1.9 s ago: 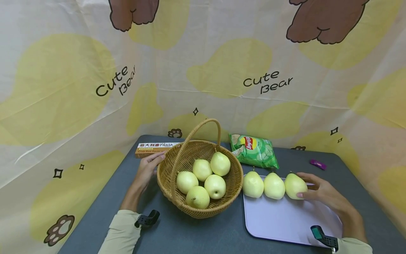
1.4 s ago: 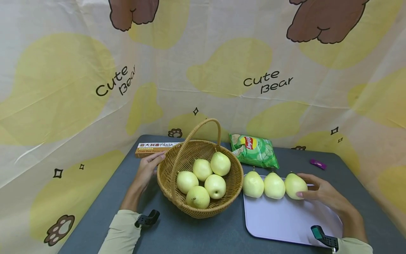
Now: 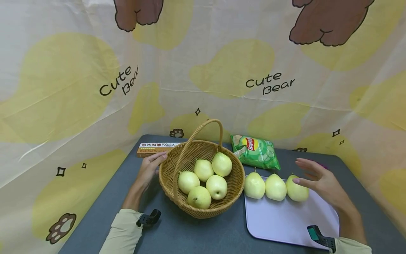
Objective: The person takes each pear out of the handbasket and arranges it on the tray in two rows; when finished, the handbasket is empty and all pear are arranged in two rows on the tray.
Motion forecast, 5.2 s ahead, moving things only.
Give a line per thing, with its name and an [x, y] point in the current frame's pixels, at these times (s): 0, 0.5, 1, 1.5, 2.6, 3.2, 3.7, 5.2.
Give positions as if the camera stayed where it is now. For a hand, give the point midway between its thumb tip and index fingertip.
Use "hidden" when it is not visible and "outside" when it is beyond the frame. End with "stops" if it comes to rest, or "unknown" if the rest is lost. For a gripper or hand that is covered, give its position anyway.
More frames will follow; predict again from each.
right hand: [293, 169] [277, 167] [263, 165] [246, 158] [221, 151] [215, 153] [212, 156] [215, 163]

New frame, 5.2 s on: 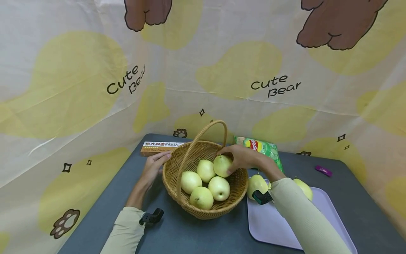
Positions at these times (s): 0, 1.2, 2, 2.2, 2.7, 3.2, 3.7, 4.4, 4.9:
pale yellow pear: [223, 166] [250, 168] [292, 177] [301, 179] [318, 181] [328, 185] [328, 193] [325, 196] [322, 192]
right hand: [219, 164] [247, 164] [290, 172] [300, 173] [317, 176] [328, 179] [326, 189] [323, 189] [322, 192]

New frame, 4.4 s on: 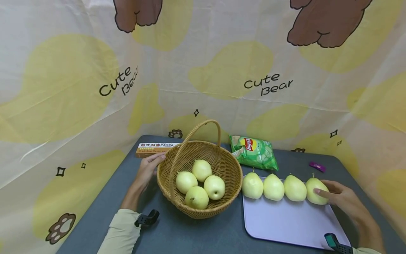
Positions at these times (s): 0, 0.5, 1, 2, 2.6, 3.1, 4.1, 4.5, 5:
right hand: [316, 185] [315, 188] [318, 187] [302, 173] [273, 175] [258, 176] [224, 158] [213, 153] [203, 148]

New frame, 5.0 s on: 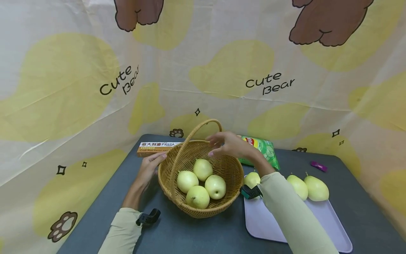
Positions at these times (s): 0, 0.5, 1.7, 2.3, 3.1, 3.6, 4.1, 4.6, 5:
pale yellow pear: [202, 169] [202, 169] [203, 169] [203, 169] [203, 165] [207, 161] [215, 165] [227, 169] [238, 172]
right hand: [204, 148] [199, 149] [196, 163] [196, 166] [196, 161] [200, 156] [211, 161] [225, 164] [237, 168]

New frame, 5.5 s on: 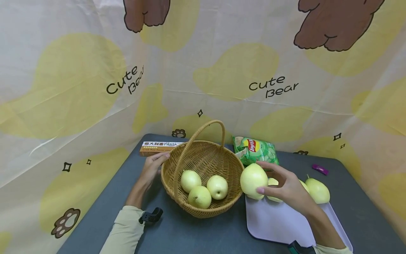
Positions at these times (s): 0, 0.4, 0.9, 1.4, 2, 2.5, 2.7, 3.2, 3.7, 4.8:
pale yellow pear: [254, 181] [259, 191] [260, 203] [259, 213] [259, 214] [259, 214] [259, 214] [259, 217] stops
right hand: [256, 176] [261, 187] [261, 199] [259, 208] [259, 209] [259, 210] [259, 209] [260, 212] [261, 213] [261, 215]

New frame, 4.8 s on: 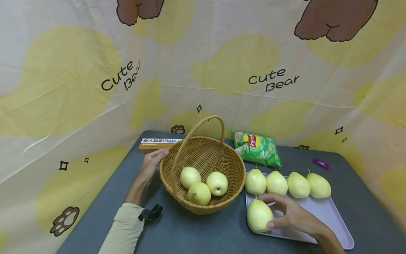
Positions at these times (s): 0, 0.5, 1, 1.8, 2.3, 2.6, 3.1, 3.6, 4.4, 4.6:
right hand: [262, 211] [263, 211] [261, 211] [261, 211] [262, 210] [265, 207] [267, 198] [255, 180] [221, 156] [215, 152]

